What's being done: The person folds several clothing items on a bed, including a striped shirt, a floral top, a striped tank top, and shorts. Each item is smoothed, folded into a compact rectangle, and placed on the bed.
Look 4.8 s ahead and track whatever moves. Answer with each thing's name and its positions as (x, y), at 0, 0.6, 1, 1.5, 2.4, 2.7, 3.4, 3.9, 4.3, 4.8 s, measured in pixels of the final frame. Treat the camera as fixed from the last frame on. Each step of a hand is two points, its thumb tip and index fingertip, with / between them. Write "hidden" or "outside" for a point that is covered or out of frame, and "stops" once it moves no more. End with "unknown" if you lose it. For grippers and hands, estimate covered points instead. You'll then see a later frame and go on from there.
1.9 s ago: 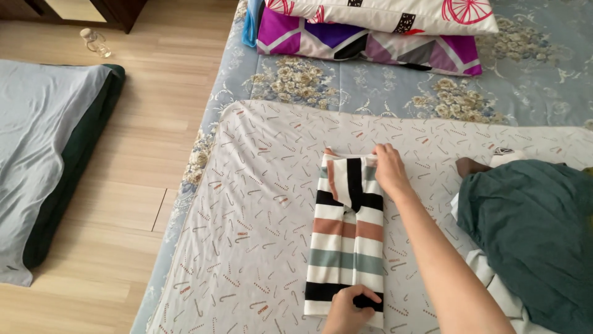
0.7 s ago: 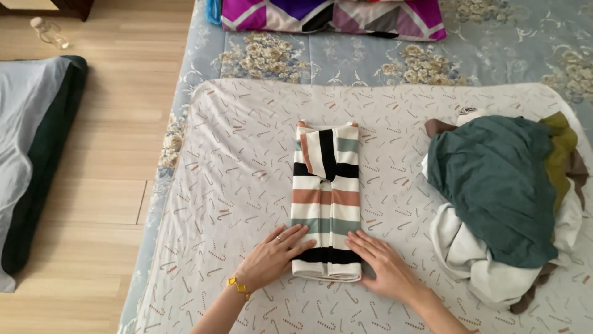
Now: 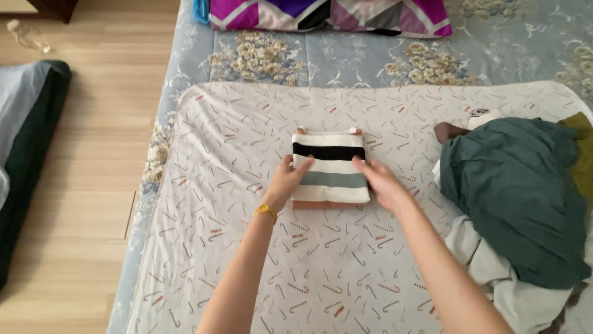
striped shirt: (329, 170) (327, 168) (328, 168) (322, 165) (324, 200) (321, 205) (323, 143) (315, 212) (319, 208) (316, 213)
left hand: (315, 159)/(304, 157) (297, 176)/(284, 172) (345, 189)/(344, 167) (341, 175)/(335, 162) (299, 215)/(292, 218) (301, 243)/(294, 244) (286, 176)/(266, 143) (285, 204)/(281, 203) (286, 197)/(282, 198) (303, 209)/(284, 182)
right hand: (363, 162)/(362, 162) (356, 176)/(363, 175) (346, 193)/(358, 191) (344, 183)/(363, 178) (355, 222)/(372, 211) (350, 228)/(361, 227) (351, 176)/(353, 143) (346, 195)/(354, 195) (339, 185)/(350, 178) (338, 191)/(346, 176)

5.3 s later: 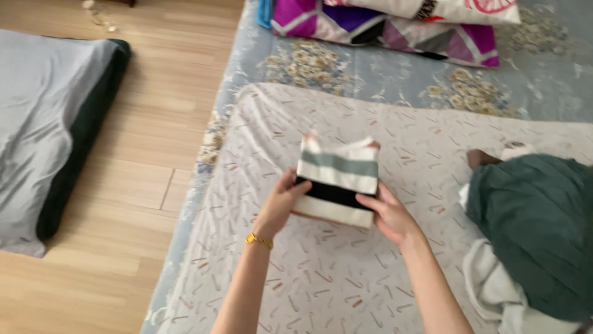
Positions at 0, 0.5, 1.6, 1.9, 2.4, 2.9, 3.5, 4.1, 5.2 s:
striped shirt: (337, 183) (279, 162) stops
dark green shorts: (537, 227) (537, 227) (532, 206) (583, 212) outside (570, 239) outside (535, 126) (394, 192)
left hand: (312, 183)/(309, 167) (269, 199)/(270, 177) (517, 245)/(527, 239) (532, 244)/(558, 231) outside (390, 188)/(370, 162) (361, 166)/(347, 160) (326, 141)/(339, 126) (380, 232)/(372, 192)
right hand: (352, 198)/(359, 171) (310, 199)/(323, 180) (503, 236)/(522, 238) (532, 236)/(533, 226) outside outside/(592, 206) outside (574, 175)/(571, 165) (392, 237)/(393, 200)

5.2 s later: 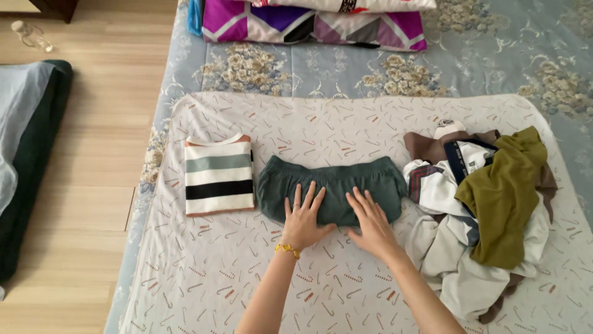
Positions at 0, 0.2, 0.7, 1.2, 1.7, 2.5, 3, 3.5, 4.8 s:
dark green shorts: (332, 191) (332, 192) (350, 158) (329, 191) (327, 195) (336, 190) (217, 243) (202, 258) (192, 264)
left hand: (335, 229)/(324, 190) (334, 232)/(325, 185) (328, 183)/(329, 172) (290, 217)/(283, 205) (284, 219)/(284, 213) (318, 197)/(296, 181) (218, 250)/(207, 225) (185, 255)/(173, 237) (452, 214)/(453, 204)
right hand: (349, 231)/(345, 195) (357, 219)/(351, 190) (342, 184)/(352, 152) (352, 213)/(370, 207) (350, 230)/(366, 224) (362, 176)/(369, 184) (274, 217)/(274, 208) (255, 240)/(264, 225) (490, 207)/(502, 217)

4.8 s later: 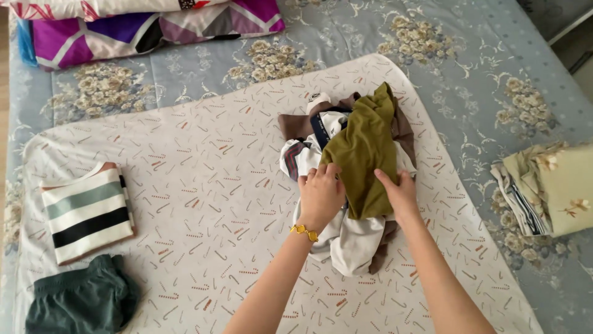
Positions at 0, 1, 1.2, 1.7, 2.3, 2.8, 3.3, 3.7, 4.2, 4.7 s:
olive green shorts: (363, 153) (207, 234) (194, 208) (144, 218) (167, 216) (193, 184) (201, 222) (224, 224) (230, 207) (230, 206)
left hand: (339, 184)/(338, 175) (195, 183)/(181, 184) (81, 196)/(7, 231) (45, 228)/outside (67, 213)/(43, 218) (134, 245)/(127, 248) (141, 269)/(137, 262) (156, 223)/(150, 220) (225, 232)/(217, 212) (237, 234)/(219, 195)
right hand: (368, 168)/(387, 173) (311, 121)/(308, 125) (335, 143)/(346, 146) (323, 131)/(316, 119) (310, 146)/(306, 134) (300, 183)/(302, 183) (329, 215)/(325, 208) (304, 184)/(304, 175) (254, 244)/(250, 206) (264, 224)/(248, 196)

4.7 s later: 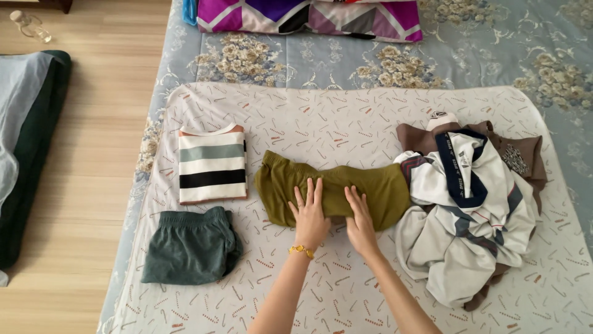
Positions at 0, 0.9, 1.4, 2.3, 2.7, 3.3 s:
olive green shorts: (334, 193) (315, 201) (317, 198) (201, 233) (205, 236) (176, 247)
left hand: (325, 221)/(320, 179) (268, 229)/(270, 208) (294, 184)/(277, 187) (183, 229)/(178, 214) (179, 223)/(171, 216) (238, 217)/(222, 190)
right hand: (352, 219)/(345, 188) (343, 209)/(353, 204) (339, 169)/(356, 185) (240, 217)/(247, 191) (235, 216)/(249, 195) (278, 214)/(279, 190)

